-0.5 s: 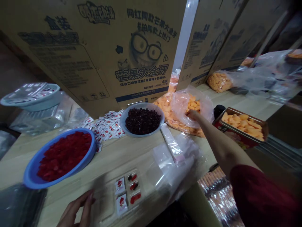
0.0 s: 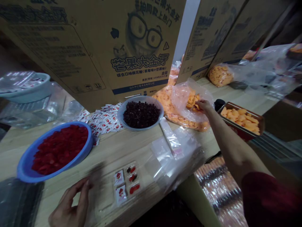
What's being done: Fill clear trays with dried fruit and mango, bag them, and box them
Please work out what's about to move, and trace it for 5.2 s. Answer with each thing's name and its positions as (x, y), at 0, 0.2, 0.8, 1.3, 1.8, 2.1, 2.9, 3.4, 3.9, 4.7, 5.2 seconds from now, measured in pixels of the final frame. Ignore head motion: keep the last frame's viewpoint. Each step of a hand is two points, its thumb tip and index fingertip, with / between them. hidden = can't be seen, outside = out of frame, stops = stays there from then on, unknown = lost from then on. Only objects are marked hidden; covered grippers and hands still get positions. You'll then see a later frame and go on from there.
clear flat lid: (64, 192) (64, 192) (64, 192) (64, 192) (64, 192) (64, 192) (64, 192) (63, 212) (75, 198) (118, 190) (115, 181)
orange mango piece: hidden hidden (110, 203) (95, 193) (98, 188) (87, 200) stops
orange mango piece: hidden hidden (134, 194) (129, 184) (126, 188) (120, 186) (112, 191) (108, 193) stops
left hand: (88, 185)/(88, 180) (91, 186)/(91, 179) (112, 204)/(117, 188) (97, 195)/(96, 195) (100, 194)/(99, 185) (102, 202)/(102, 191) (105, 207)/(105, 188) (73, 208)/(75, 207) outside (90, 205)/(88, 205) (80, 212)/(85, 215)

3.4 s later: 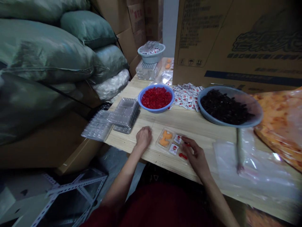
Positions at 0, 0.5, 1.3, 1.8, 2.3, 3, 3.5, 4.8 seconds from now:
clear compartment tray: (174, 144) (174, 144) (174, 144) (174, 144) (173, 139) (178, 158) (183, 160) (175, 150)
clear flat lid: (144, 129) (159, 126) (175, 144) (175, 138) (174, 138) (180, 157) (187, 160) (178, 150)
orange mango piece: (167, 135) (167, 135) (167, 135) (167, 135) (166, 131) (172, 147) (177, 150) (169, 147)
orange mango piece: (164, 142) (164, 142) (164, 142) (164, 142) (163, 137) (167, 158) (169, 160) (163, 156)
small white sachet: (178, 139) (178, 139) (178, 139) (178, 139) (175, 133) (181, 151) (184, 152) (175, 142)
small white sachet: (174, 149) (174, 149) (174, 149) (174, 149) (172, 143) (178, 164) (184, 167) (178, 156)
left hand: (150, 132)/(150, 132) (160, 140)/(158, 143) (160, 137)/(158, 137) (155, 136)/(155, 140) (160, 132)/(160, 131) (169, 150)/(166, 143) (176, 155)/(171, 146) (168, 151)/(167, 145)
right hand: (184, 144)/(182, 138) (163, 127)/(156, 124) (185, 138)/(186, 130) (186, 134)/(186, 128) (188, 135)/(186, 131) (196, 159)/(192, 150) (202, 159)/(201, 150) (222, 172)/(221, 177)

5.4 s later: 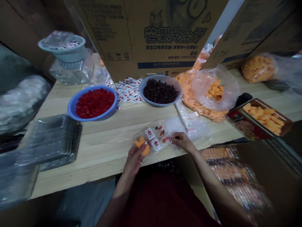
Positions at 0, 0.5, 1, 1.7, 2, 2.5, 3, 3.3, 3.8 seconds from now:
clear compartment tray: (151, 140) (153, 150) (153, 152) (155, 146) (157, 150) (159, 144) (160, 142) (160, 144) (157, 145)
clear flat lid: (151, 139) (153, 149) (153, 151) (155, 145) (157, 149) (159, 143) (160, 142) (160, 143) (158, 144)
orange mango piece: (140, 142) (143, 151) (141, 150) (144, 147) (148, 148) (147, 146) (148, 145) (150, 145) (147, 147)
orange mango piece: (145, 150) (148, 160) (144, 160) (149, 157) (153, 159) (153, 155) (155, 153) (156, 153) (153, 157)
clear plastic sleeve bag: (174, 131) (173, 131) (172, 129) (173, 131) (172, 130) (174, 130) (174, 130) (173, 130) (167, 134)
small white sachet: (150, 134) (154, 143) (153, 145) (155, 140) (158, 142) (157, 139) (159, 137) (160, 138) hidden
small white sachet: (156, 144) (159, 154) (156, 157) (160, 150) (164, 153) (163, 148) (165, 146) (166, 149) hidden
left hand: (145, 145)/(144, 141) (149, 154)/(148, 148) (146, 155)/(146, 149) (152, 149)/(151, 144) (154, 151)/(154, 147) (155, 148)/(155, 145) (155, 146)/(155, 143) (157, 146)/(157, 145) (154, 150)/(153, 145)
right hand: (170, 138)/(172, 141) (172, 138)/(172, 140) (169, 133)/(170, 138) (173, 140)/(170, 141) (170, 137)/(167, 134) (178, 143)/(175, 139) (178, 146)/(176, 143) (172, 140)/(169, 136) (162, 138)/(160, 141)

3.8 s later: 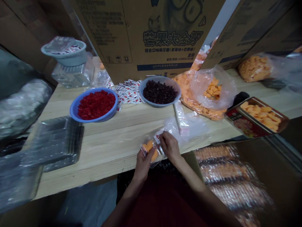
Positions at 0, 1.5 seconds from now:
clear compartment tray: (158, 144) (171, 136)
clear flat lid: (158, 143) (171, 136)
orange mango piece: (148, 146) (161, 140)
left hand: (155, 148)/(154, 144) (162, 150)/(157, 150)
right hand: (162, 137)/(160, 140) (163, 158)/(160, 155)

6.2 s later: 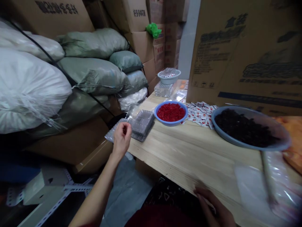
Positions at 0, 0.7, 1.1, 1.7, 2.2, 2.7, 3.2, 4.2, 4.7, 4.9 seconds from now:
clear compartment tray: (132, 118) (196, 164) (200, 162) stops
dark dried fruit piece: hidden hidden hidden hidden (228, 163) (218, 160) stops
red dried fruit piece: hidden hidden hidden hidden hidden hidden (176, 111) (211, 167) stops
left hand: (131, 127)/(131, 128) (172, 118)/(172, 116) (178, 117)/(173, 118) (193, 129)/(193, 129) (213, 160)/(214, 162) (175, 115)/(175, 113) (177, 111)/(175, 111) (204, 158)/(208, 158) (174, 119)/(173, 116) (174, 120)/(173, 120)
right hand: (197, 197)/(193, 187) (215, 168)/(213, 160) (245, 158)/(240, 153) (249, 130)/(249, 128) (226, 165)/(225, 167) (237, 161)/(230, 159) (250, 137)/(246, 134) (215, 172)/(211, 172) (224, 172)/(217, 166) (228, 173)/(221, 168)

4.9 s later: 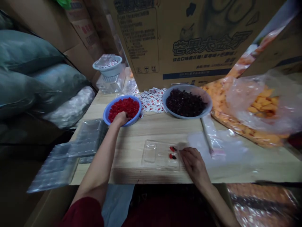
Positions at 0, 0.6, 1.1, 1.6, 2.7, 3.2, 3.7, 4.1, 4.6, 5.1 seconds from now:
red dried fruit pieces: hidden (122, 113) (176, 167) (174, 162) (174, 162) (174, 162) (174, 162) hidden hidden hidden
small white sachet: hidden hidden hidden hidden hidden hidden (169, 124) (160, 147) (159, 149) (160, 152)
small white sachet: hidden hidden hidden hidden hidden (177, 123) (178, 123) (166, 156) (162, 164) (163, 163)
left hand: (131, 119)/(130, 118) (125, 112)/(124, 114) (176, 168)/(178, 165) (160, 137)/(159, 139) (161, 112)/(160, 105) (158, 129)/(162, 124) (174, 124)/(173, 123) (158, 148)/(158, 148) (161, 159)/(161, 156) (165, 164)/(161, 159)
right hand: (183, 154)/(178, 151) (184, 164)/(179, 159) (182, 166)/(178, 159) (182, 164)/(177, 158) (178, 167)/(176, 162) (179, 137)/(176, 134) (180, 126)/(177, 124) (170, 160)/(166, 159) (166, 169)/(164, 168) (167, 163)/(166, 162)

